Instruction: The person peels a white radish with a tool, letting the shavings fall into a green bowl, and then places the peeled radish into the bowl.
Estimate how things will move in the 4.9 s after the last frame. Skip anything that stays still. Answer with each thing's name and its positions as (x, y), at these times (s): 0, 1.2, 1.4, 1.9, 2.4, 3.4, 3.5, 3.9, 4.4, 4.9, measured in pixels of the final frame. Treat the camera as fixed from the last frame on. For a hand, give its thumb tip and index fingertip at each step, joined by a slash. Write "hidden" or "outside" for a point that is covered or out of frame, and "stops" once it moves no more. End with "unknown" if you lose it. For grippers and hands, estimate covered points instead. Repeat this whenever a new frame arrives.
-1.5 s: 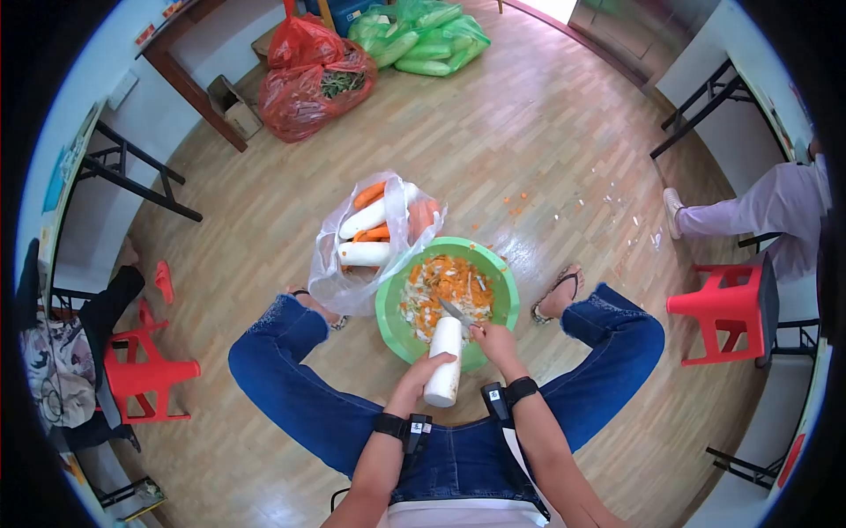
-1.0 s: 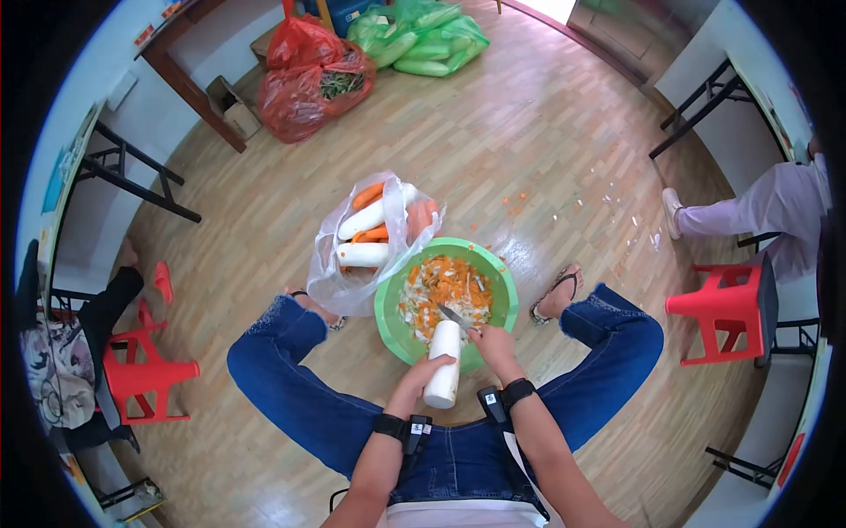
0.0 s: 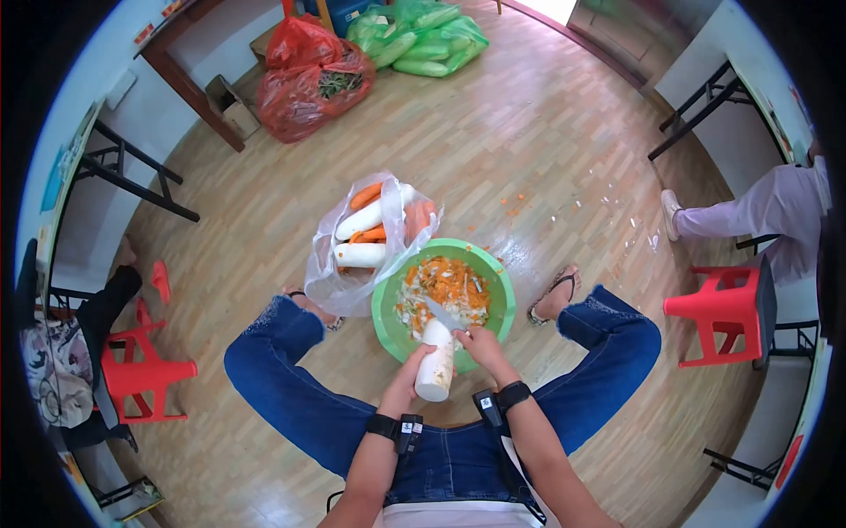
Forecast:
small steel knife: (451, 323) (437, 328) (441, 322) (432, 328) (431, 331) (437, 321) stops

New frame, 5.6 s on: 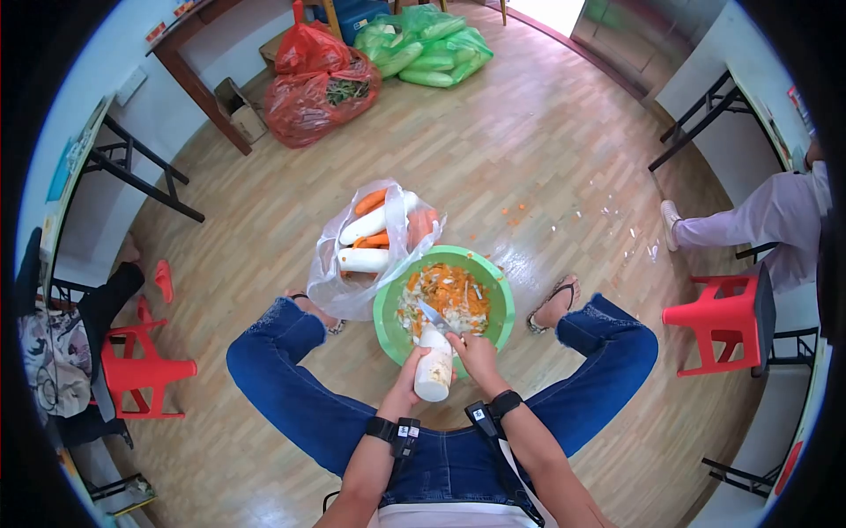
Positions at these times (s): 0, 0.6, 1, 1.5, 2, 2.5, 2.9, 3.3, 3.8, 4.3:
small steel knife: (444, 326) (435, 335) (438, 332) (438, 330) (436, 334) (436, 338) (443, 331) (452, 324) (450, 323) (462, 317)
right hand: (449, 337)/(461, 347) (443, 344)/(460, 355) (447, 341)/(459, 351) (447, 339)/(459, 350) (444, 343)/(459, 351) (443, 344)/(459, 353) (448, 339)/(462, 350) (456, 333)/(468, 345) (455, 332)/(466, 344) (464, 326)/(474, 339)

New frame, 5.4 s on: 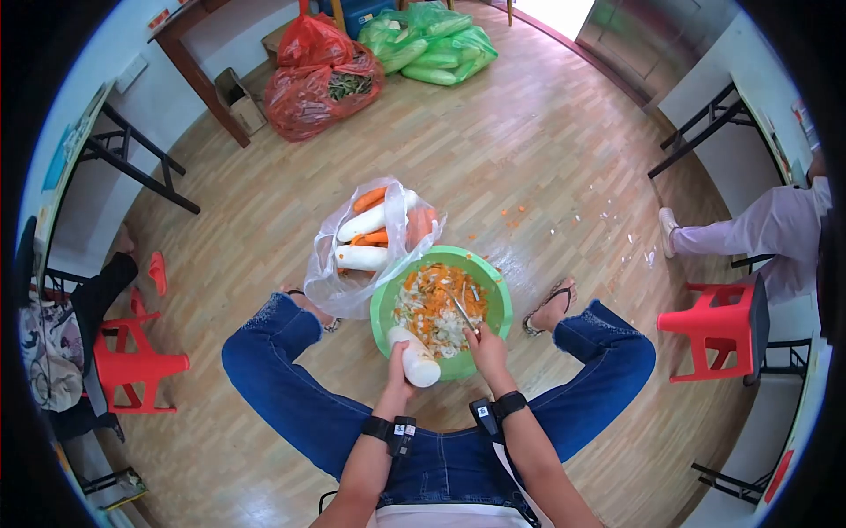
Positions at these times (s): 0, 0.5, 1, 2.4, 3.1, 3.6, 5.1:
white radish: (415, 358) (434, 352) (430, 358) (423, 355) (425, 350) (426, 355) (438, 361)
small steel knife: (468, 321) (449, 318) (437, 338) (432, 343) (450, 341) (429, 346) (461, 317)
left hand: (407, 342)/(421, 344) (420, 337)/(445, 341) (411, 332)/(442, 343) (402, 334)/(432, 337) (405, 332)/(431, 334) (406, 334)/(433, 336) (434, 344)/(450, 353)
right hand: (469, 329)/(476, 335) (459, 336)/(467, 332) (448, 350)/(457, 352) (440, 349)/(450, 355) (455, 343)/(463, 351) (439, 353)/(457, 359) (471, 329)/(477, 340)

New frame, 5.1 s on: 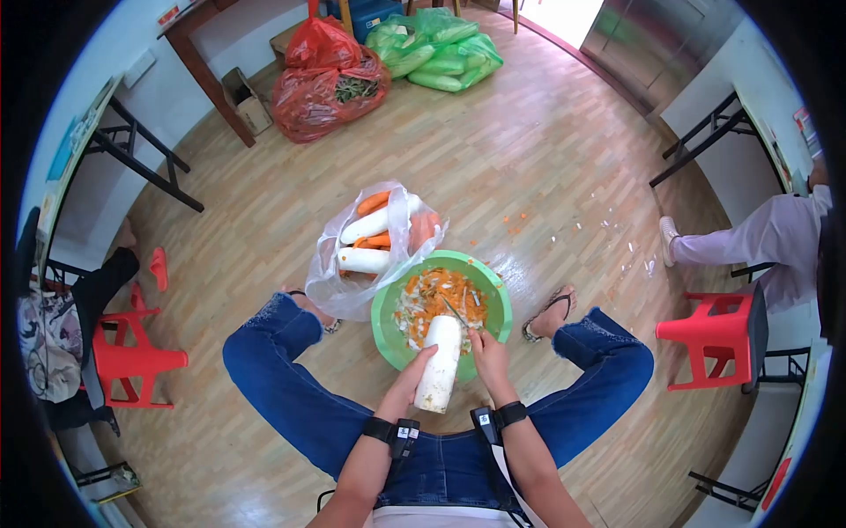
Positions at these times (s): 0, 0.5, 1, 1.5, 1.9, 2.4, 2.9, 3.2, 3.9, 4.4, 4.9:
small steel knife: (461, 321) (455, 339) (453, 332) (445, 332) (443, 330) (445, 330) (473, 324) (459, 329) (462, 324) (445, 327) (446, 328)
left hand: (434, 348)/(450, 357) (426, 344)/(444, 352) (425, 343)/(445, 351) (424, 344)/(446, 351) (423, 343)/(446, 350) stops
right hand: (471, 333)/(477, 344) (457, 342)/(465, 352) (460, 342)/(468, 353) (454, 343)/(468, 353) (452, 341)/(466, 350) (453, 341)/(467, 349) (476, 329)/(477, 339) (464, 335)/(470, 346) (468, 333)/(471, 346) (456, 337)/(462, 349) (454, 337)/(464, 347)

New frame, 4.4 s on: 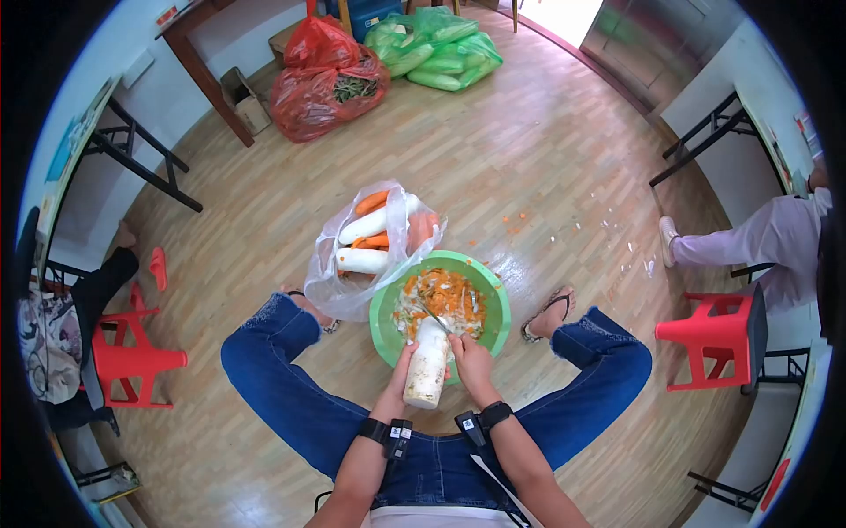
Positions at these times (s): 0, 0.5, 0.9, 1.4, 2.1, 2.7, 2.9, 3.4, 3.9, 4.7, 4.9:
small steel knife: (443, 327) (444, 329) (446, 330) (485, 336) (433, 343) (435, 345) (433, 342) (429, 352) (430, 349) (442, 337) (431, 347)
right hand: (453, 337)/(460, 349) (452, 338)/(461, 348) (454, 338)/(464, 349) (486, 336)/(485, 350) (444, 353)/(457, 360) (443, 355)/(455, 362) (444, 352)/(456, 360) (439, 361)/(454, 366) (440, 356)/(453, 363) (449, 353)/(462, 358) (442, 358)/(457, 362)

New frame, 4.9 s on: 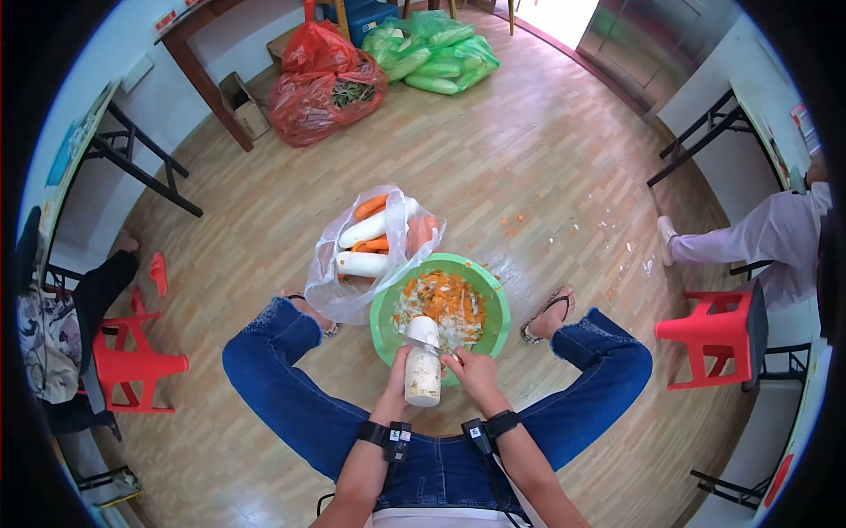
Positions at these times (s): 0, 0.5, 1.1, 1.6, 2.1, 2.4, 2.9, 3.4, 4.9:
small steel knife: (431, 348) (455, 335) (454, 336) (440, 339) (458, 330) (430, 349) (434, 353) (445, 337) (435, 349)
right hand: (442, 359)/(457, 363) (459, 342)/(471, 354) (461, 343)/(471, 355) (449, 350)/(463, 358) (463, 341)/(473, 355) (446, 358)/(456, 368) (443, 363)/(458, 369) (452, 348)/(465, 358) (450, 353)/(457, 365)

